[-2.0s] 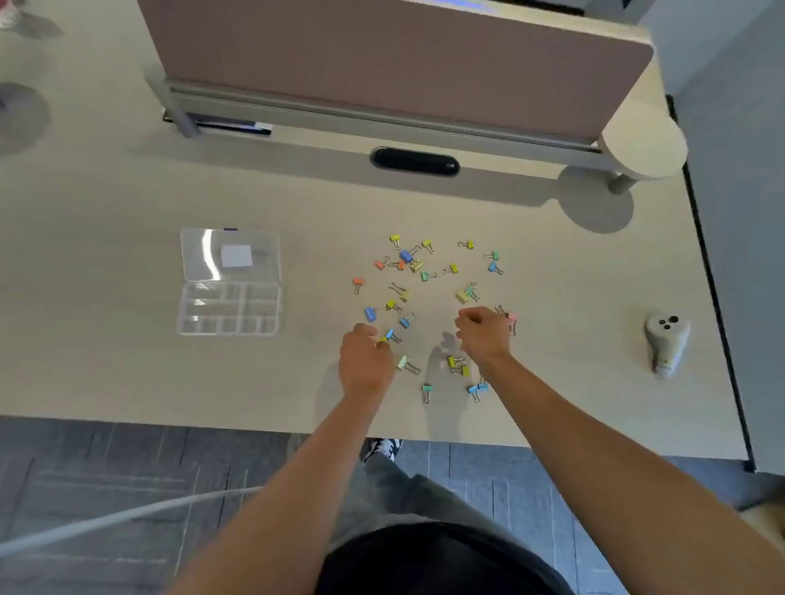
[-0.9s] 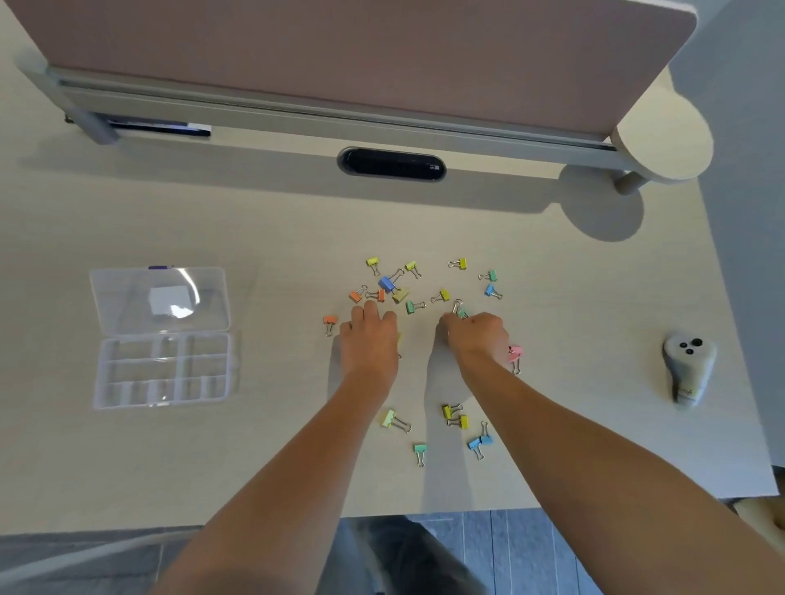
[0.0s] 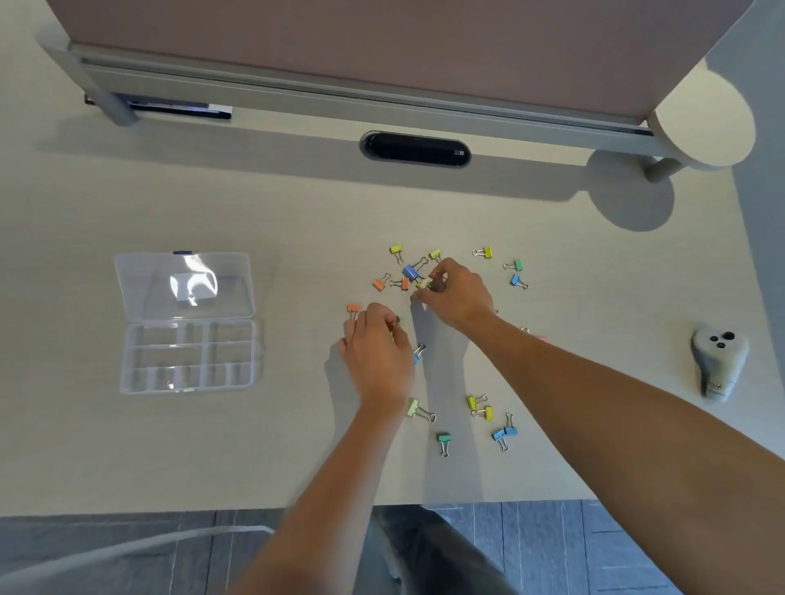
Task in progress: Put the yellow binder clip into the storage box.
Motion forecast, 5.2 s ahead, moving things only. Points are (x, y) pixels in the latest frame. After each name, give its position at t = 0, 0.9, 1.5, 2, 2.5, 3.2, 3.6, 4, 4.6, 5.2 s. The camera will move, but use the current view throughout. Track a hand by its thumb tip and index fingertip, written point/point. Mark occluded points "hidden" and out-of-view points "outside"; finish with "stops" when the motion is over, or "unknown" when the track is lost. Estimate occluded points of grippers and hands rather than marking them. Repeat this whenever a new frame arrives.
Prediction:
clear plastic storage box: (189, 324) (189, 324) (189, 324) (189, 324) (189, 324) (189, 324) (201, 318) (266, 302) (260, 338) (260, 338)
yellow binder clip: hidden hidden hidden (350, 391) (314, 381) (311, 393) (309, 400) (309, 400) (316, 395) (319, 387)
yellow binder clip: (424, 283) (492, 405) (462, 392) (321, 397) (277, 397) (268, 435) stops
yellow binder clip: (413, 407) (413, 407) (393, 423) (276, 411) (260, 408) (256, 413) hidden hidden hidden hidden
left hand: (389, 333)/(394, 324) (401, 417)/(400, 398) (390, 430)/(384, 413) (270, 424)/(271, 407) (256, 430)/(249, 394) (252, 435)/(235, 402) (262, 431)/(233, 394) (290, 435)/(280, 388) (287, 436)/(280, 399) (257, 403)/(238, 364)
right hand: (417, 293)/(434, 284) (489, 405)/(496, 406) (462, 389)/(468, 385) (334, 397)/(339, 389) (301, 393)/(304, 372) (303, 365)/(280, 354) (257, 336)/(257, 319) (324, 316)/(319, 304) (319, 393)/(318, 379) (327, 382)/(325, 378)

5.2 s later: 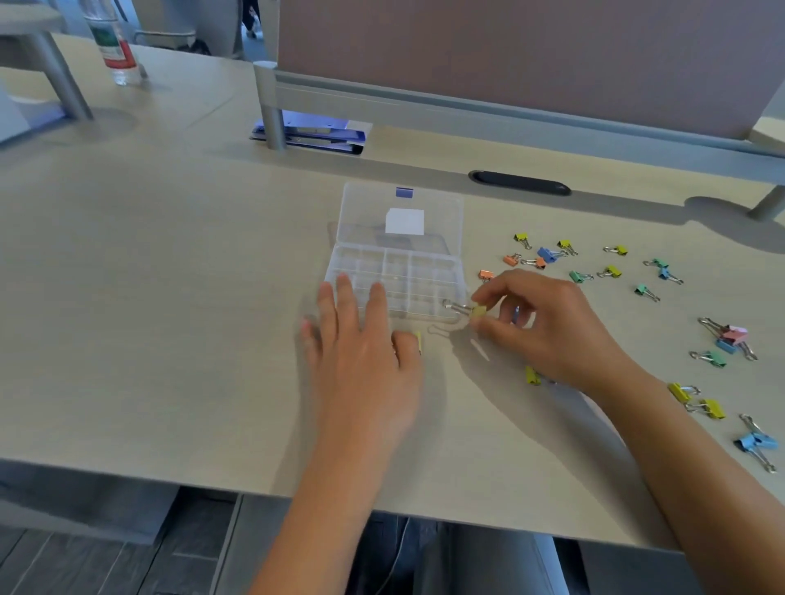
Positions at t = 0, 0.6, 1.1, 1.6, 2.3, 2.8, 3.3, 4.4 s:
yellow binder clip: (476, 312) (405, 284) (407, 291) stops
yellow binder clip: (417, 342) (417, 342) (417, 342) (417, 342) (416, 343) (427, 280) (403, 285) (398, 290)
left hand: (391, 328)/(372, 278) (403, 340)/(390, 301) (403, 341)/(392, 304) (400, 339)/(390, 301) (371, 343)/(368, 292) (386, 344)/(359, 298) stops
right hand: (478, 322)/(480, 308) (409, 286)/(410, 282) (419, 281)/(410, 280) (430, 281)/(409, 293) (417, 345)/(416, 332) (427, 281)/(435, 277) (405, 281)/(408, 276) (421, 275)/(404, 277)

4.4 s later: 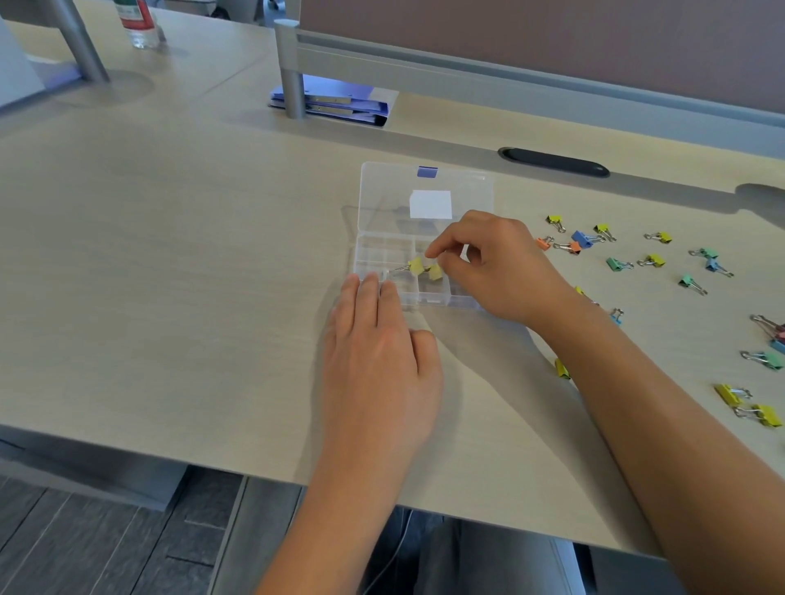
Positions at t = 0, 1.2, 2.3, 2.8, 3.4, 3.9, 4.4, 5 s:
yellow binder clip: hidden (389, 341) (416, 343) (415, 335) (422, 327) (439, 253) (417, 280) (423, 243)
left hand: (406, 329)/(384, 280) (348, 317)/(347, 272) (393, 328)/(413, 328) (405, 341)/(412, 319) (399, 334)/(411, 312) (420, 312)/(419, 306) (401, 321)/(413, 326) (410, 312)/(374, 285)
right hand: (447, 255)/(428, 255) (414, 338)/(419, 318) (437, 344)/(437, 348) (428, 338)/(431, 333) (432, 339)/(456, 341) (426, 274)/(434, 273) (421, 288)/(420, 286) (423, 236)/(428, 236)

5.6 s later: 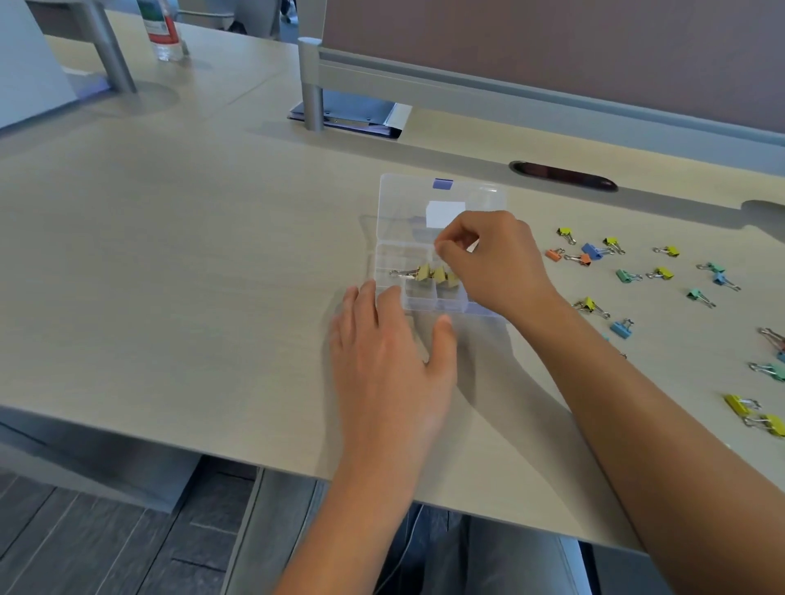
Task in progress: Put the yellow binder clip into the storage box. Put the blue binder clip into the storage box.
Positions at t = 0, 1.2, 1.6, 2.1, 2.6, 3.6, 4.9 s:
yellow binder clip: hidden (401, 375) (430, 273) (412, 269) (417, 271) (422, 272) (410, 272)
left hand: (437, 320)/(397, 291) (348, 372)/(355, 324) (382, 320)/(368, 282) (404, 317)/(377, 269) (412, 299)/(402, 257) (417, 305)/(403, 273) (560, 308)/(567, 298)
right hand: (448, 242)/(437, 250) (419, 383)/(384, 366) (432, 280)/(438, 268) (419, 261)/(419, 247) (435, 262)/(424, 263) (445, 258)/(435, 263) outside

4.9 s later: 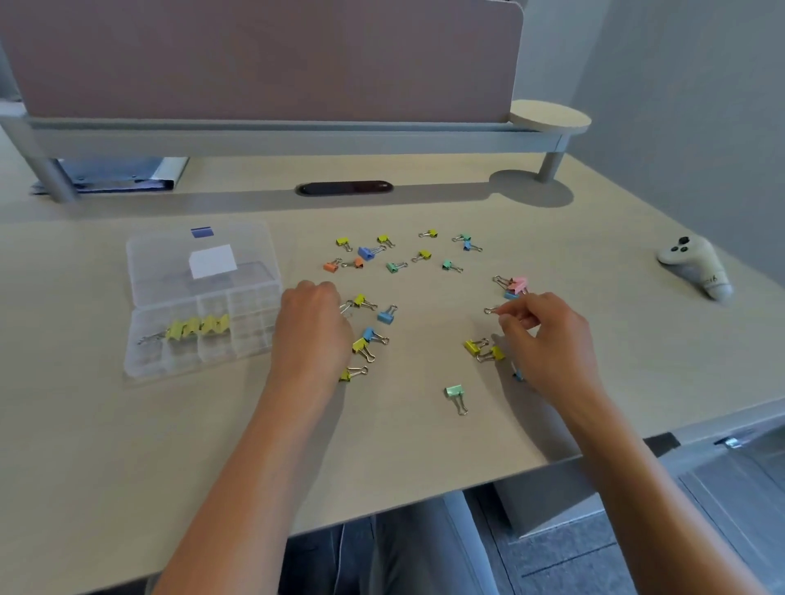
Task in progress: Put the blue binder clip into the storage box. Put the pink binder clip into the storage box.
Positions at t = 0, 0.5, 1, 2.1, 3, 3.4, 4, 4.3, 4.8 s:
blue binder clip: hidden hidden (316, 217) (159, 318) (148, 324) stops
blue binder clip: (365, 254) (365, 254) (362, 234) (217, 266) (185, 303) (191, 311) stops
left hand: (322, 318)/(331, 306) (338, 260)/(338, 239) (305, 214)/(310, 191) (140, 317)/(157, 305) (107, 285)/(129, 283) (107, 286)/(131, 285) (278, 257)/(290, 266) (403, 274)/(402, 283) (495, 281)/(506, 266)
right hand: (510, 319)/(499, 317) (391, 253)/(384, 236) (364, 239)/(364, 231) (224, 259)/(217, 256) (175, 291)/(175, 289) (191, 282)/(186, 292) (387, 287)/(372, 294) (492, 309)/(484, 311) (528, 286)/(516, 265)

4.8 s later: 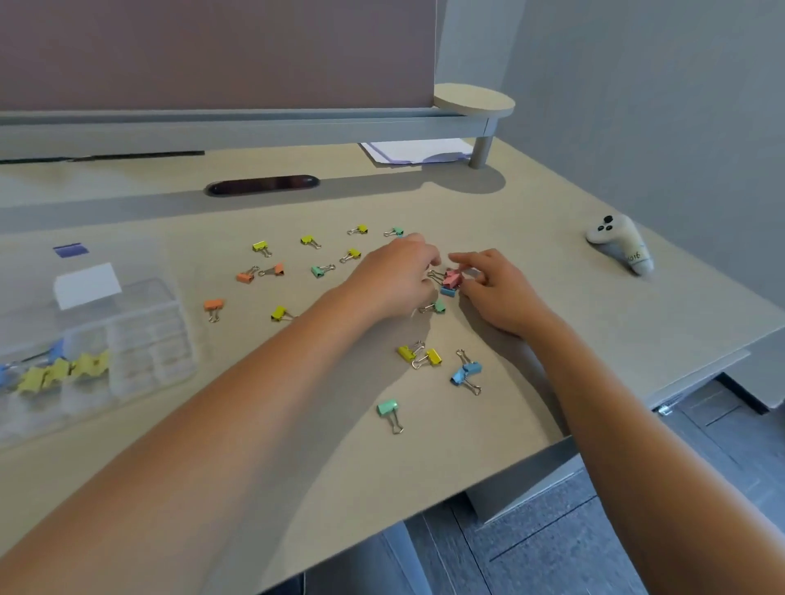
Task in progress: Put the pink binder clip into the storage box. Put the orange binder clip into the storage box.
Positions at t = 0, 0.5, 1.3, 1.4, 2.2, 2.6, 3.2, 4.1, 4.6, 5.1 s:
pink binder clip: (455, 276) (473, 273) (467, 265) (439, 253) (158, 297) (160, 310) (161, 320) (166, 319) hidden hidden
pink binder clip: (449, 281) (455, 278) (381, 259) (357, 247) (53, 243) (52, 273) (89, 307) (130, 328) hidden hidden
orange binder clip: (278, 269) (278, 269) (278, 269) (278, 269) hidden hidden hidden hidden (280, 269) (298, 268)
left hand: (427, 277)/(438, 260) (439, 276)/(445, 274) (382, 261)/(391, 261) (361, 245)/(364, 240) (50, 236)/(46, 236) (48, 267)/(56, 262) (72, 302)/(90, 302) (118, 300)/(141, 306) (202, 291)/(211, 296) (234, 278)/(239, 273)
right hand: (463, 279)/(450, 257) (473, 276)/(468, 270) (462, 261)/(466, 256) (441, 253)/(442, 249) (162, 292)/(164, 291) (163, 301)/(166, 303) (174, 295)/(154, 317) (235, 245)/(225, 264) (278, 262)/(271, 251) (297, 263)/(296, 258)

